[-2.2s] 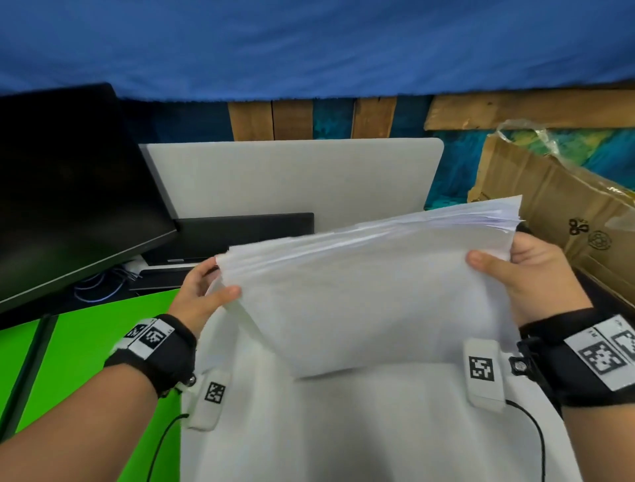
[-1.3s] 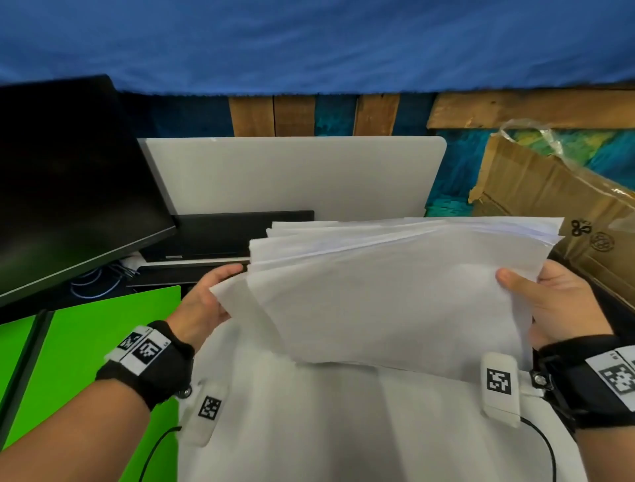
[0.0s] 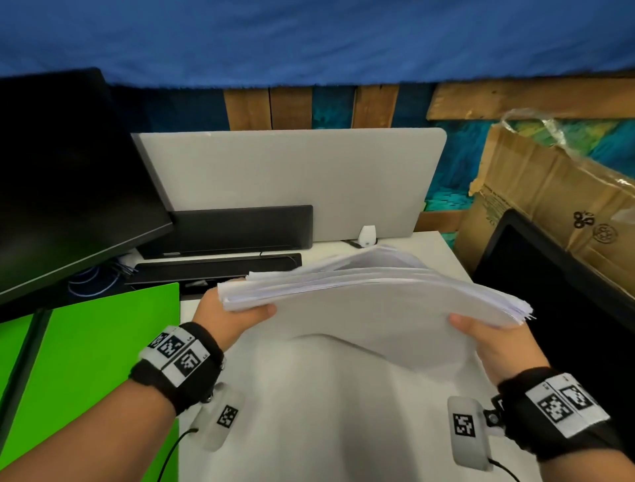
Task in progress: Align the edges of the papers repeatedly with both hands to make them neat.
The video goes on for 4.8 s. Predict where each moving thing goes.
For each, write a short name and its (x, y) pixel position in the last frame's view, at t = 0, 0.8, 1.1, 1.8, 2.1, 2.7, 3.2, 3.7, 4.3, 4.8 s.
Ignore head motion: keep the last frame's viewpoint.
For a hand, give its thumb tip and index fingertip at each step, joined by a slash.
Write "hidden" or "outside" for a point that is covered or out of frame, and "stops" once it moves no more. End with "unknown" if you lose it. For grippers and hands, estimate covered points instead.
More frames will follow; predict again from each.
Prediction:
stack of white papers: (369, 308) (348, 313) (347, 307) (342, 296) (340, 310) (338, 303) (345, 306) (343, 308) (347, 310) (346, 317)
left hand: (275, 312)/(269, 287) (254, 268)/(258, 259) (256, 257)/(263, 250) (266, 291)/(254, 272) (257, 268)/(252, 263) (242, 268)/(238, 267) (264, 301)/(257, 282) (265, 301)/(244, 262) (269, 301)/(246, 286) (243, 275)/(251, 272)
right hand: (453, 326)/(447, 297) (448, 274)/(442, 277) (435, 273)/(440, 268) (421, 304)/(424, 281) (436, 279)/(432, 281) (416, 285)/(424, 270) (411, 299)/(416, 285) (422, 297)/(426, 291) (428, 301)/(433, 299) (453, 284)/(442, 285)

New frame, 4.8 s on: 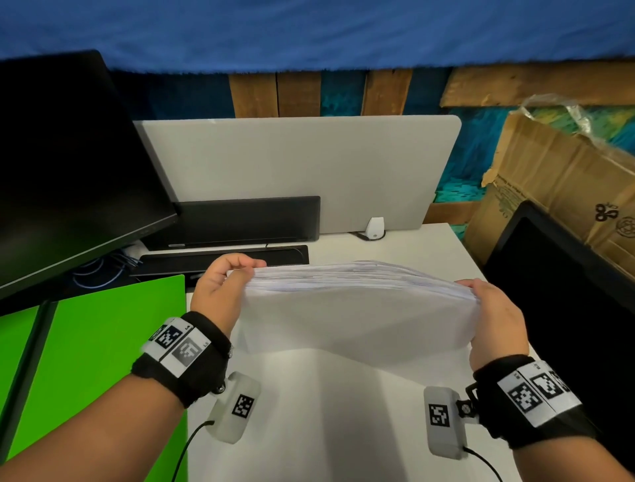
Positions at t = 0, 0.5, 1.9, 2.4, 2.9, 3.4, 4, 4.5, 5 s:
stack of white papers: (357, 313) (357, 312) (356, 326) (375, 282) (365, 293) (366, 297) (361, 293) (361, 287) (365, 289)
left hand: (251, 269)/(260, 266) (283, 307)/(274, 279) (311, 290)/(275, 216) (306, 269)/(303, 263) (305, 286)/(278, 243) (319, 266)/(279, 206) (315, 258)/(286, 225) (309, 244)/(301, 225) (320, 266)/(290, 227)
right hand: (469, 280)/(457, 281) (421, 324)/(431, 302) (414, 309)/(419, 298) (468, 296)/(467, 276) (431, 263)/(470, 224) (435, 245)/(472, 193) (407, 258)/(444, 231) (450, 227)/(444, 206) (417, 261)/(435, 239)

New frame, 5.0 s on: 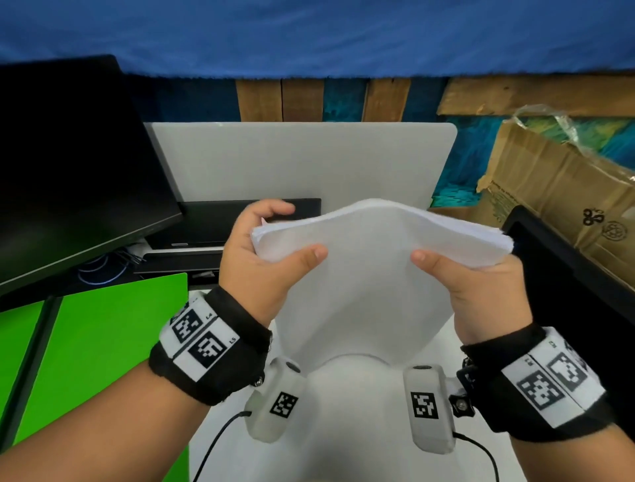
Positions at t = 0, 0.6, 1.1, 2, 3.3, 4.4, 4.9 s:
stack of white papers: (365, 280) (367, 302) (352, 280) (348, 299) (351, 311) (356, 296) (365, 283)
left hand: (323, 258)/(296, 220) (355, 268)/(353, 254) (232, 251)/(245, 246) (245, 254)/(251, 262) (317, 282)/(314, 210) (290, 264)/(287, 240) (283, 246)/(292, 207)
right hand: (414, 256)/(431, 234) (410, 251)/(390, 238) (454, 256)/(458, 240) (448, 266)/(437, 272) (411, 300)/(417, 291) (402, 275)/(417, 250) (430, 237)/(467, 194)

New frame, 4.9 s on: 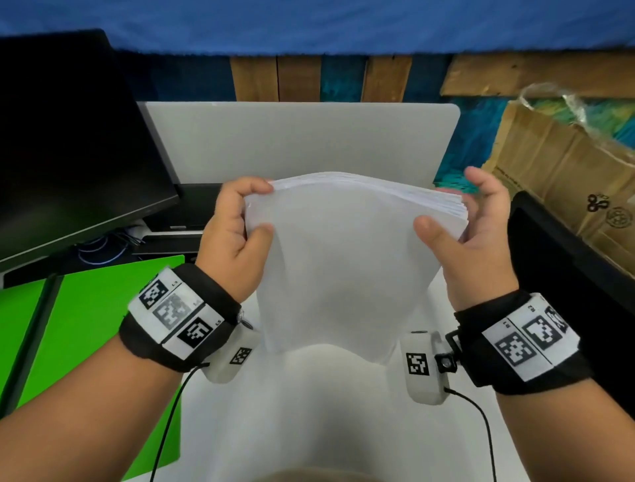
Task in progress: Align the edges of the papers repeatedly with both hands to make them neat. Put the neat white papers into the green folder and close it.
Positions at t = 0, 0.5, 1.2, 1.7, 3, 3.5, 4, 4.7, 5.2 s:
stack of white papers: (347, 263) (345, 263) (350, 265) (217, 292) (366, 346) (362, 346) stops
green folder: (71, 328) (71, 328) (71, 328) (71, 328) (269, 356) (291, 365) (291, 365) (280, 364) (287, 378)
left hand: (267, 226)/(271, 183) (301, 240)/(293, 234) (298, 281)/(296, 279) (170, 289)/(165, 283) (307, 326)/(298, 327) (304, 322)/(300, 329) (307, 327)/(291, 322) (175, 338)/(164, 341) (264, 257)/(279, 262)
right hand: (416, 218)/(456, 174) (380, 262)/(393, 249) (387, 286)/(393, 264) (264, 294)/(264, 289) (402, 347)/(405, 338) (398, 348)/(405, 341) (394, 350)/(423, 310) (334, 420)/(313, 344) (327, 387)/(323, 337)

